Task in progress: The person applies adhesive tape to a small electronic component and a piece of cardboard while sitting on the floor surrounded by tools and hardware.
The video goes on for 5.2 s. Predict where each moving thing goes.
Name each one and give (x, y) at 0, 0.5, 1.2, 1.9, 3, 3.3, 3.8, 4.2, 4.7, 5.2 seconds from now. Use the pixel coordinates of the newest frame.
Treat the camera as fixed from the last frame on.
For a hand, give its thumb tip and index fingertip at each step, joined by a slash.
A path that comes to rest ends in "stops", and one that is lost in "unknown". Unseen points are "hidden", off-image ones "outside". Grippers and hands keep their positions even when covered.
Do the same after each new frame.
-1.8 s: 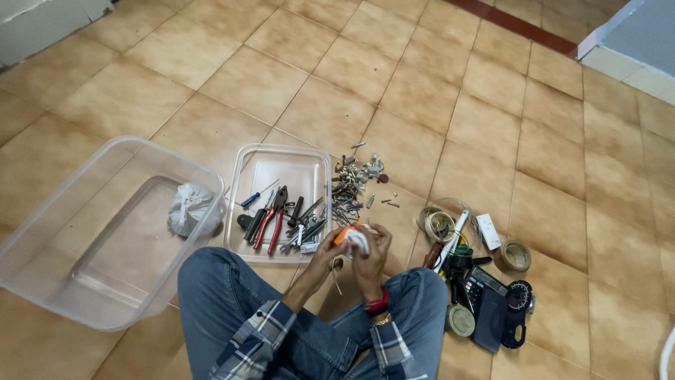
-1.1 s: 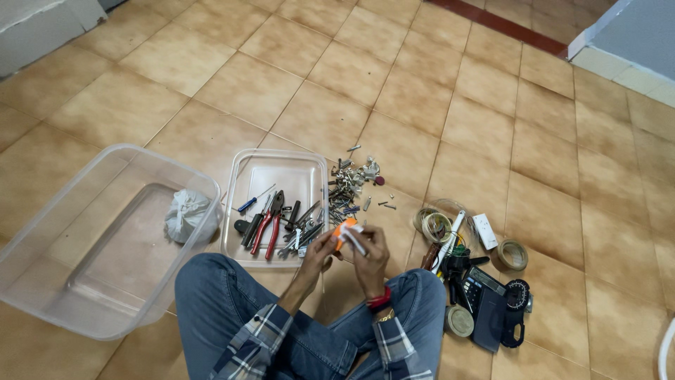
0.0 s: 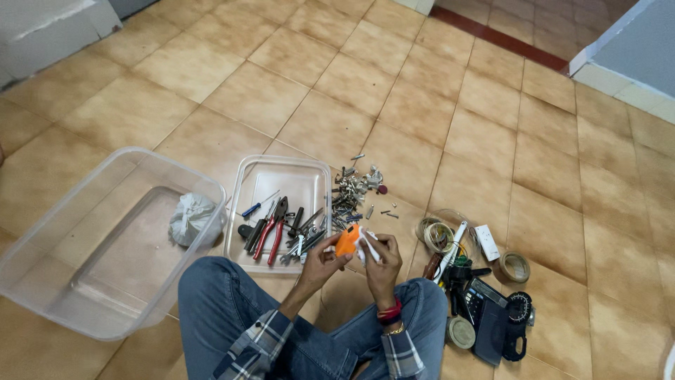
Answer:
orange electronic component with white cord: (347, 241) (346, 246) (354, 251) (350, 257) (345, 238) (345, 245) (347, 243) (347, 239) (347, 242) (341, 237)
small white cloth: (367, 246) (358, 252) (372, 243) (360, 248) (341, 253) (357, 237) (363, 240) (357, 256) (361, 256) (352, 261)
left hand: (350, 256)/(341, 232) (347, 261)/(342, 232) (347, 266)/(350, 244) (348, 265)/(353, 249) (328, 237)/(344, 247) (332, 241)/(346, 251) (336, 244)/(347, 257) (338, 246)/(347, 252) (345, 256)/(340, 240) (342, 253)/(331, 234)
right hand: (361, 244)/(365, 231) (355, 251)/(353, 236) (368, 243)/(367, 233) (363, 253)/(359, 241) (349, 266)/(340, 252) (359, 247)/(357, 231) (359, 247)/(361, 233) (355, 253)/(358, 242) (356, 254)/(358, 243) (349, 262)/(351, 249)

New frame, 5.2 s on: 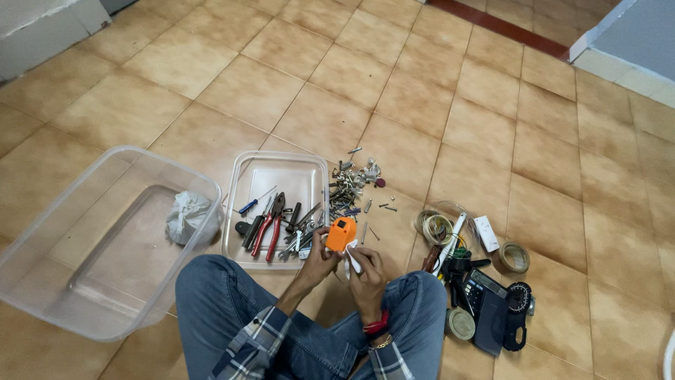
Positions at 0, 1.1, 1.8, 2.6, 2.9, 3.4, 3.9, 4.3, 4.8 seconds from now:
orange electronic component with white cord: (341, 234) (351, 245) (357, 238) (361, 245) (353, 256) (349, 243) (353, 252) (347, 245) (341, 236)
small white cloth: (351, 259) (365, 241) (350, 260) (348, 257) (365, 244) (360, 249) (372, 241) (367, 246) (358, 243)
left hand: (342, 250)/(331, 231) (344, 259)/(342, 241) (340, 258)/(344, 244) (341, 261)/(337, 231) (347, 265)/(334, 228) (343, 259)/(341, 233) (342, 263)/(345, 240) (340, 259)/(338, 233) (333, 254)/(329, 228)
right hand: (349, 260)/(350, 246) (371, 245)/(367, 229) (357, 262)/(349, 249) (352, 260)/(349, 244) (371, 248)/(369, 233) (361, 253)/(362, 238) (374, 235)/(372, 231) (369, 246)/(370, 240) (360, 238)/(360, 236)

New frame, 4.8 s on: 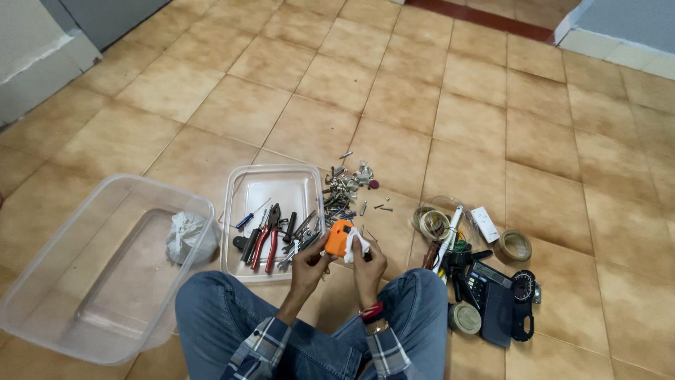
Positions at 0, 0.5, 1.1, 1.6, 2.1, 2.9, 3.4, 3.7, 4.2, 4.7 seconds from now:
orange electronic component with white cord: (339, 239) (350, 238) (382, 248) (370, 227) (346, 218) (330, 217) (339, 220) (340, 224) (338, 220) (301, 176)
small white cloth: (355, 245) (358, 267) (389, 279) (382, 257) (354, 243) (350, 234) (345, 248) (353, 233) (344, 252) (356, 252)
left hand: (332, 257)/(326, 232) (343, 261)/(337, 236) (381, 275)/(372, 249) (367, 250)/(359, 225) (339, 239)/(334, 214) (337, 239)/(322, 217) (337, 234)/(335, 220) (340, 236)/(342, 231) (338, 233)/(336, 227) (310, 180)/(299, 185)
right hand: (357, 240)/(357, 237) (359, 265)/(356, 256) (391, 272)/(387, 264) (383, 251)/(377, 246) (354, 237)/(352, 232) (348, 231)/(351, 219) (345, 244)/(344, 235) (351, 229)/(352, 222) (335, 246)/(340, 238) (353, 247)/(356, 236)

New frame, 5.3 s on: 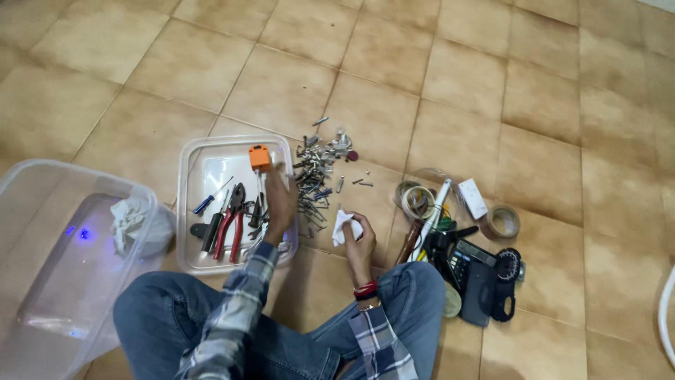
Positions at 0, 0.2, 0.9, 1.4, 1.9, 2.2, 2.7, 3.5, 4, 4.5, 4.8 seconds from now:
small white cloth: (346, 227) (366, 227) (412, 214) (414, 216) (449, 221) (443, 219) (453, 224) (433, 236) (326, 233) (309, 251) (303, 267)
thin red and black wire: hidden hidden hidden hidden (455, 190) (439, 190) (452, 192) (456, 206) (306, 218) (303, 216) (280, 205)
coil of whitish wire: (423, 192) (423, 192) (423, 192) (423, 192) (421, 192) (408, 195) (401, 199) (384, 223) stops
left hand: (292, 178)/(281, 168) (353, 206)/(353, 199) (353, 227)/(356, 217) (330, 261)/(332, 252) (326, 257)/(329, 253) (356, 226)/(356, 220) (372, 214)/(360, 203) (385, 248)/(387, 245) (307, 227)/(315, 223) (304, 227)/(312, 223) (284, 210)/(291, 207)
right hand: (346, 223)/(348, 214) (370, 223)/(370, 215) (416, 201)/(410, 200) (406, 217)/(419, 214) (445, 208)/(451, 208) (434, 206)/(441, 206) (444, 206)/(449, 204) (433, 213)/(427, 209) (332, 233)/(331, 218) (304, 244)/(303, 241) (304, 263)/(302, 262)

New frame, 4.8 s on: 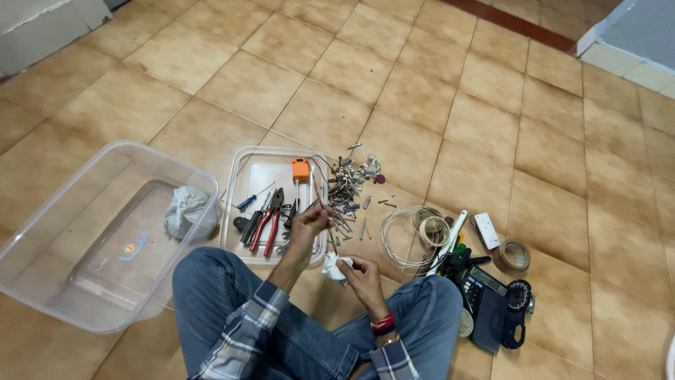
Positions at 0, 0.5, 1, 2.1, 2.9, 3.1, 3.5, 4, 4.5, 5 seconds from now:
small white cloth: (335, 267) (345, 241) (329, 285) (357, 248) (379, 248) (392, 246) (352, 246) (368, 254) (350, 250) (390, 261)
thin red and black wire: (323, 207) (331, 211) (322, 213) (339, 230) (336, 245) (330, 226) (340, 232) (325, 215) (342, 239) (312, 205)
left hand: (326, 211)/(332, 210) (338, 223)/(344, 221) (326, 217)/(332, 216) (336, 230)/(336, 227) (347, 236)/(351, 238) (330, 224)/(334, 227) (344, 237)/(345, 234) (322, 216)/(324, 220) (348, 240)/(351, 236) (308, 204)/(313, 206)
right hand: (338, 263)/(335, 263) (348, 237)/(350, 229) (334, 270)/(335, 267) (368, 250)/(360, 238) (382, 248)/(384, 240) (395, 247)/(400, 237) (360, 247)/(354, 233) (374, 254)/(374, 243) (354, 250)/(353, 229) (403, 252)/(401, 246)

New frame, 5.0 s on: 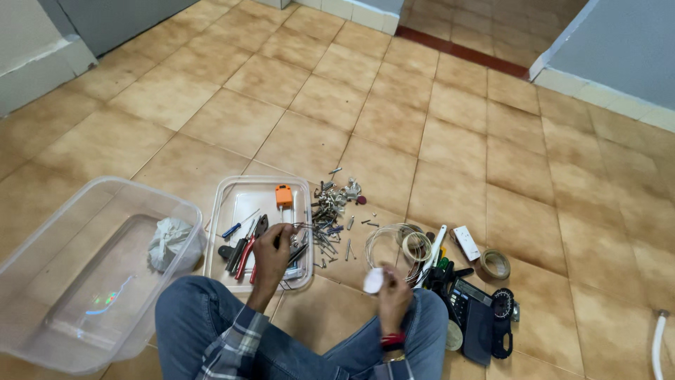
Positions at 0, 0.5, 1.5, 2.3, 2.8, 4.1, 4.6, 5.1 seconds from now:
small white cloth: (373, 280) (342, 255) (378, 254) (364, 275) (341, 269) (375, 276) (341, 273) (338, 261)
thin red and black wire: (294, 228) (322, 255) (319, 250) (309, 237) (331, 266) (298, 234) (317, 245) (322, 253)
left hand: (290, 227)/(295, 230) (328, 253)/(329, 251) (312, 250)/(319, 249) (302, 240)/(308, 241) (329, 259)/(332, 258) (292, 236)/(300, 238) (308, 240)/(312, 245) (314, 241)/(323, 236)
right hand: (386, 270)/(384, 264) (347, 250)/(352, 240) (381, 254)/(381, 255) (366, 271)/(364, 274) (340, 267)/(340, 263) (372, 272)/(372, 267) (339, 269)/(340, 263) (337, 258)/(341, 250)

